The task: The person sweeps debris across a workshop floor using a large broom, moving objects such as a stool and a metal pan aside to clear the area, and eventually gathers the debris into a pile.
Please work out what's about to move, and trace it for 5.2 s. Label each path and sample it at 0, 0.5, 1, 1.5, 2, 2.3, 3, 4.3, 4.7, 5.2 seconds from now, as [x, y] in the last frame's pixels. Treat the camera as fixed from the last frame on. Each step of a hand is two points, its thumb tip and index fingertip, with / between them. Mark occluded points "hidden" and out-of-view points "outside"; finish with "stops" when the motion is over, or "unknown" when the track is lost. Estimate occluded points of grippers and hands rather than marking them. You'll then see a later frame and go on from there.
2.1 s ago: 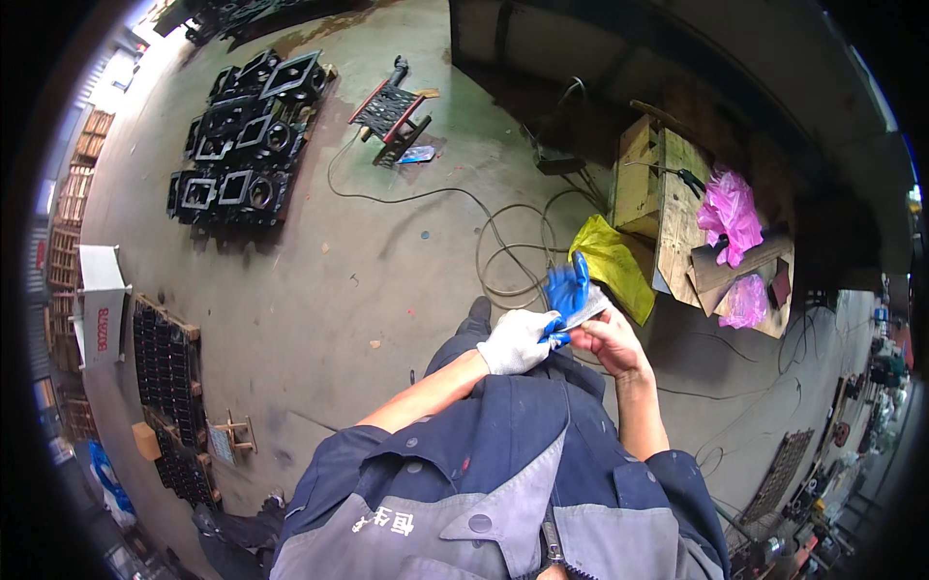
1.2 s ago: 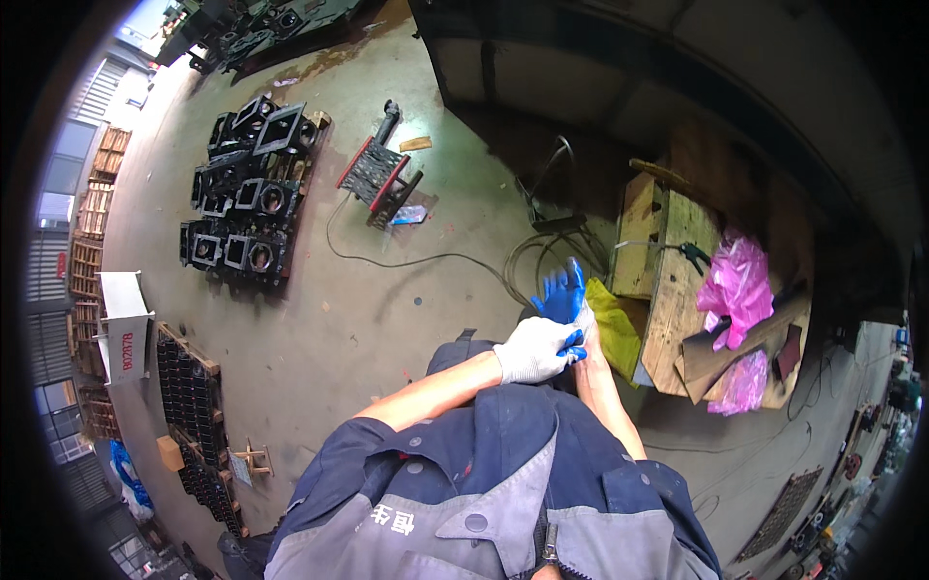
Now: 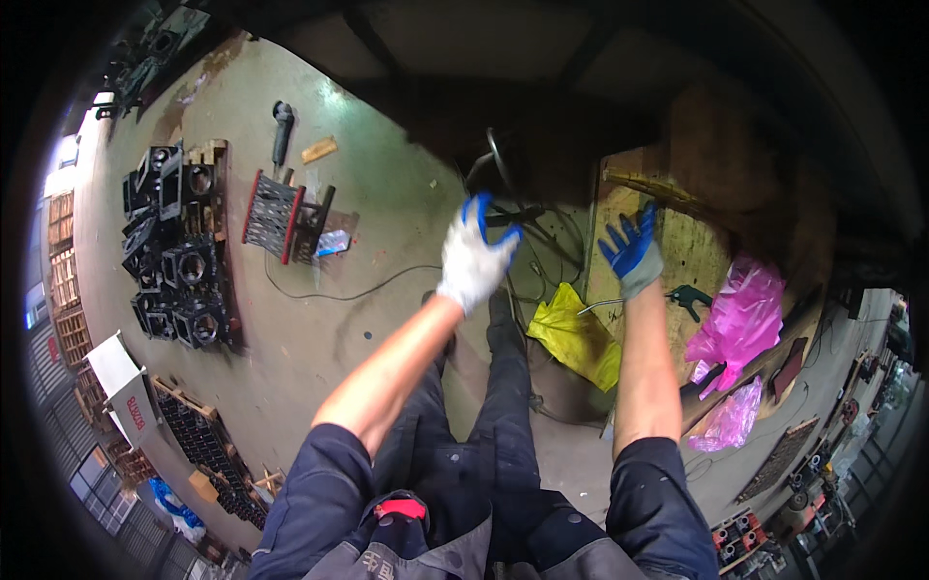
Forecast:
straw broom: [668, 193] [682, 198] [669, 254] [581, 174] [521, 188] [537, 164] [417, 196] [345, 169] [361, 162] [349, 144]
long-handled metal dustpan: [505, 196] [504, 197] [457, 193] [366, 275] [352, 335] [353, 340] [401, 389] [423, 402] stops
red and black folding stool: [279, 219] [279, 219] [279, 219] [279, 219] [279, 219] [279, 219] [279, 219] [279, 219] [279, 219] [287, 201]
left hand: [513, 233]/[484, 197] [512, 159]/[498, 160] [370, 253]/[377, 251] [274, 373]/[280, 366] [271, 433]/[277, 426] [284, 441]/[291, 438] [382, 473]/[380, 469] [319, 340]/[311, 339] [300, 266]/[287, 267] [303, 239]/[302, 243]
right hand: [650, 211]/[631, 212] [663, 176]/[648, 171] [580, 365]/[592, 349] [572, 246]/[584, 232] [544, 268]/[545, 270] [539, 225]/[542, 222] [464, 269]/[475, 248] [385, 247]/[395, 237] [386, 258]/[406, 237] [368, 215]/[385, 195]

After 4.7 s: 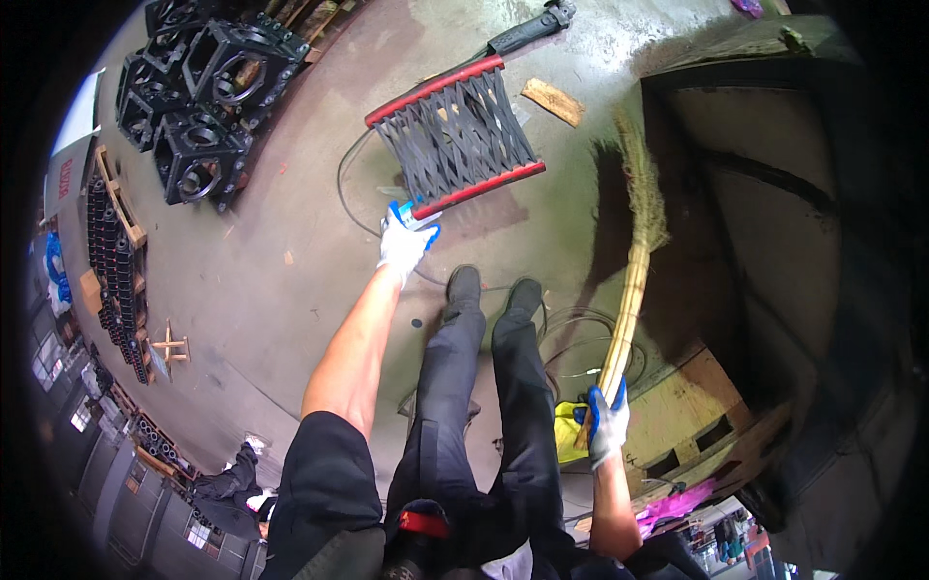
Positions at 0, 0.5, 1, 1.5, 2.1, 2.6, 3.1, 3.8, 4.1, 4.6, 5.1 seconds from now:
straw broom: [640, 246] [645, 206] [570, 185] [436, 235] [269, 268] [290, 339] [345, 352] outside outside outside outside
red and black folding stool: [454, 139] [490, 132] [262, 278] [277, 315] [299, 339] stops
corded angle grinder: [531, 29] [531, 29] [531, 29] [531, 29] [531, 29] [543, 32] outside hidden hidden hidden outside
rectangular cardboard piece: [553, 101] [553, 101] [423, 123] [355, 130] [323, 152] stops
left hand: [431, 228]/[403, 201] [487, 228]/[468, 215] [307, 349]/[310, 344] [318, 352]/[310, 347] [375, 328]/[379, 320] [415, 345]/[422, 342] [481, 353]/[483, 306] outside/[440, 563] outside outside outside
right hand: [597, 390]/[614, 372] [602, 313]/[621, 298] [565, 359]/[597, 332] [500, 425]/[525, 378] [554, 140]/[575, 149] [544, 25]/[523, 45] outside unknown

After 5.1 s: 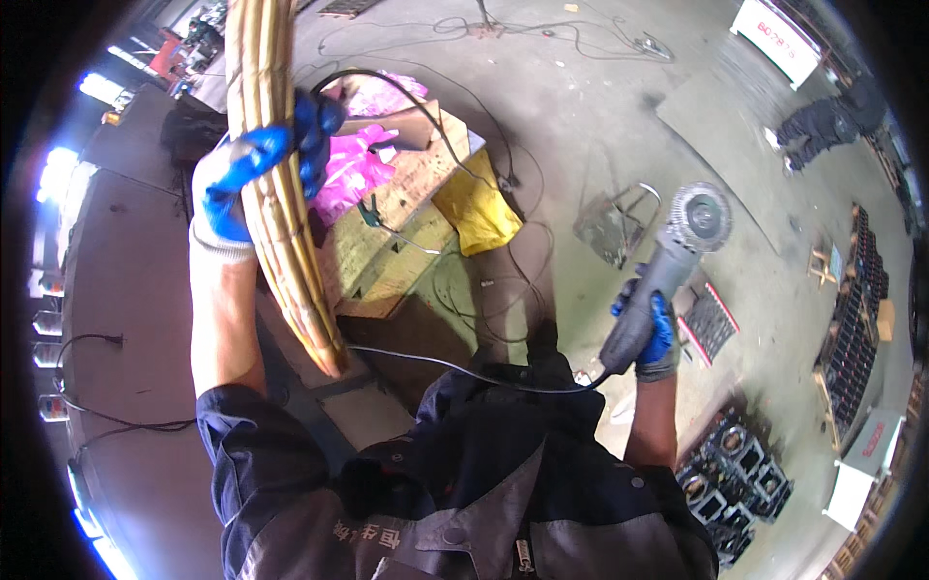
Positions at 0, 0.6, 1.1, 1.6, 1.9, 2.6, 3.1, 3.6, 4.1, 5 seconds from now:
straw broom: [264, 101] [177, 54] [165, 113] [227, 145] [230, 150] [477, 116] [641, 329] [532, 444] [612, 392] [603, 493]
corded angle grinder: [665, 275] [570, 189] [381, 195] [319, 216] [325, 216] [325, 216] hidden hidden hidden hidden
small blue and white package: [584, 389] [584, 389] [584, 389] [584, 389] [584, 389] [584, 389] [584, 389] [584, 389] [639, 315] [651, 254]
left hand: [270, 139]/[313, 113] outside [170, 143]/[169, 146] [218, 210]/[218, 209] [232, 204]/[242, 203] [487, 209]/[498, 210] [574, 376]/[569, 374] [562, 207]/[557, 209] [611, 236]/[605, 240] [645, 371]/[640, 360]
right hand: [658, 295]/[641, 269] [563, 213]/[559, 199] [384, 213]/[391, 213] [318, 254]/[328, 248] [351, 259]/[359, 260] [449, 316]/[493, 298] [510, 407]/[546, 415] [515, 415]/[512, 416] [557, 379]/[554, 380] [563, 476]/[559, 477]

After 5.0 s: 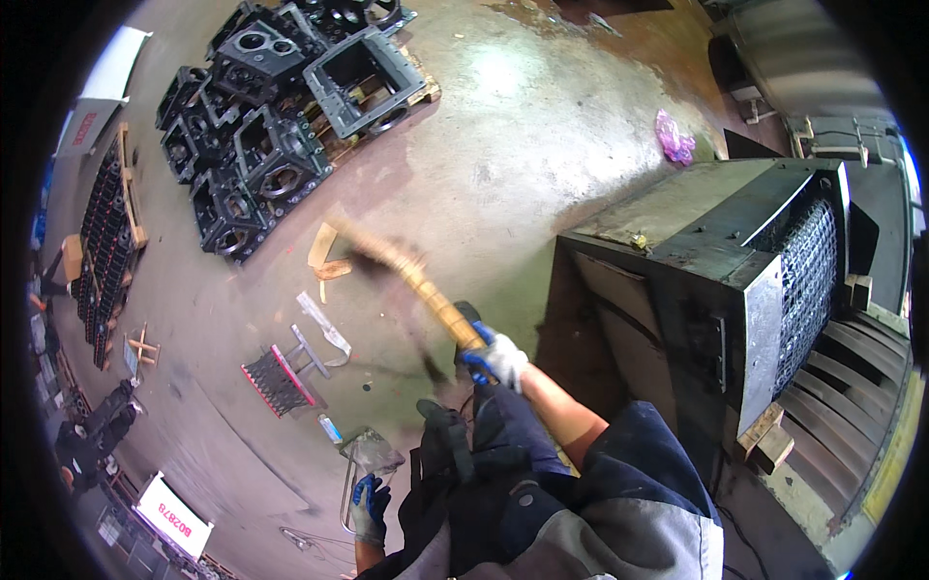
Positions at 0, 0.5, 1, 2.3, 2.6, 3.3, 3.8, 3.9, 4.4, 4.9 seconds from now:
straw broom: [411, 273] [514, 169] [425, 263] [613, 114] [441, 161] [262, 291] [273, 267] [288, 268] [271, 286] [227, 366]
red and black folding stool: [282, 378] [282, 378] [282, 378] [282, 378] [282, 378] [282, 378] [282, 378] [282, 378] [278, 380] [339, 450]
left hand: [368, 484]/[370, 476] [368, 490]/[368, 483] [361, 461]/[362, 451] [363, 387]/[367, 384] [364, 409]/[368, 407] [373, 484]/[379, 480] [319, 390]/[331, 393] [314, 382]/[330, 386] [293, 384]/[294, 381] [367, 466]/[367, 465]
right hand: [468, 354]/[473, 323] [489, 233]/[503, 228] [465, 355]/[469, 323] [592, 163]/[602, 159] [476, 268]/[470, 242] [302, 328]/[303, 315] [333, 288]/[327, 256] [329, 283]/[325, 249] [303, 292]/[300, 271] [241, 335]/[244, 320]

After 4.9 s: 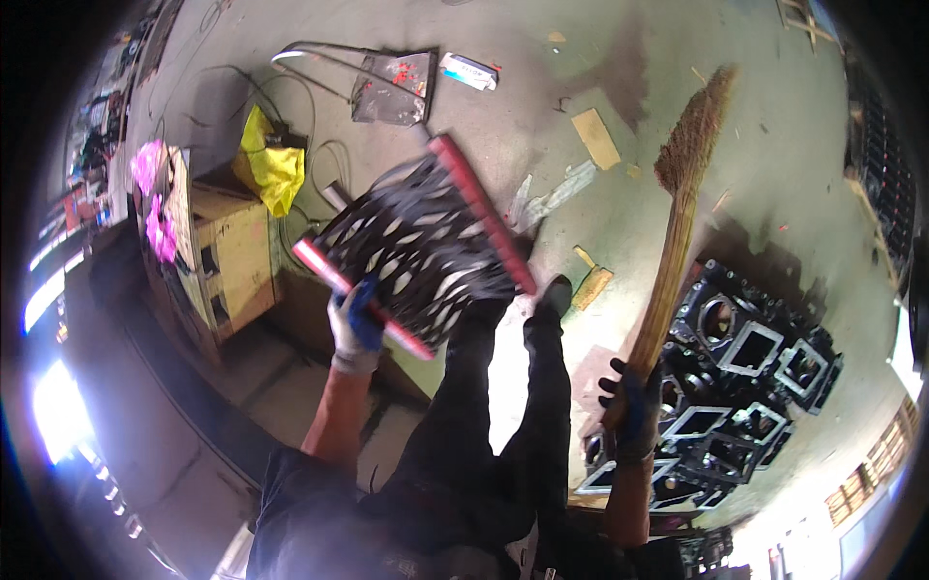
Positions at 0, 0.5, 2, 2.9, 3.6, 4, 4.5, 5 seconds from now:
straw broom: [682, 210] [483, 297] [384, 309] [442, 304] [562, 270] [593, 175] [560, 253] [459, 166]
long-handled metal dustpan: [392, 87] [392, 87] [392, 87] [392, 87] [392, 87] [392, 87] [387, 105] [356, 184]
red and black folding stool: [414, 246] [394, 415] [493, 448] [454, 394] [403, 399] stops
small blue and white package: [469, 71] [469, 71] [469, 71] [469, 71] [469, 71] [469, 71] [469, 71] [468, 91]
left hand: [364, 283]/[367, 283] [367, 423]/[369, 426] [481, 461]/[480, 460] [427, 420]/[424, 415] [418, 412]/[399, 398] [319, 166]/[310, 164] [272, 90]/[283, 89] [254, 265]/[258, 276]
right hand: [636, 370]/[645, 353] [573, 430]/[585, 412] [439, 303]/[444, 293] [557, 328]/[561, 291] [683, 329]/[687, 289] [679, 403]/[701, 372] [598, 480]/[632, 467] [559, 364]/[599, 334]

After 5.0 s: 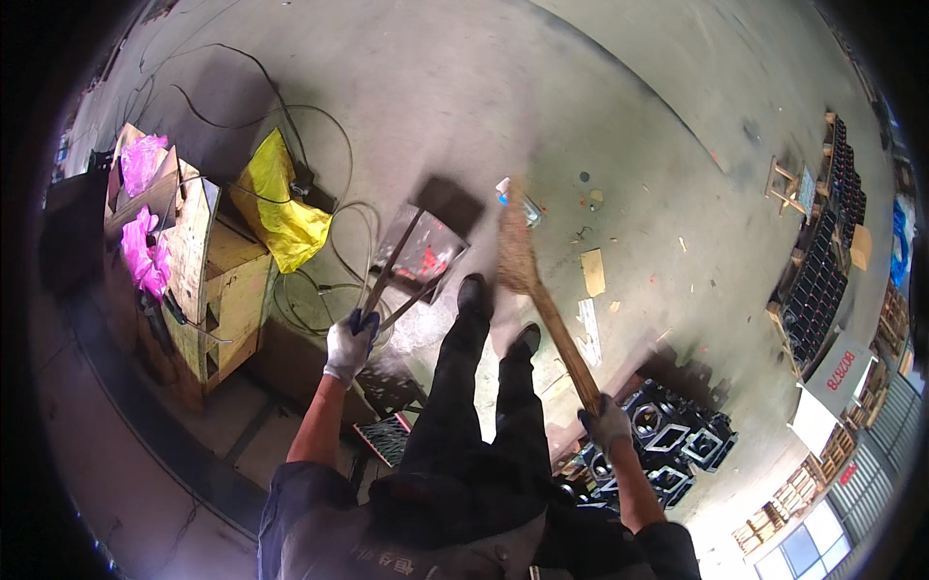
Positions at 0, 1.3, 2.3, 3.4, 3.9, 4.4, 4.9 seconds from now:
straw broom: [537, 290] [548, 460] [608, 313] [632, 327] [697, 356] [697, 277] [734, 393]
long-handled metal dustpan: [421, 254] [425, 244] [438, 242] [438, 242] hidden hidden hidden
small blue and white package: [520, 203] [642, 72] stops
left hand: [374, 319]/[371, 326] [348, 297]/[350, 285] [352, 270]/[360, 245] [383, 223]/[380, 210] [518, 212]/[509, 202] [602, 165]/[591, 161] [697, 187]/[685, 180]
right hand: [582, 413]/[599, 400] [507, 488]/[502, 485] [523, 335]/[523, 335] [561, 323]/[577, 300] [655, 352]/[654, 364] [666, 288]/[666, 291] [726, 368]/[713, 371]

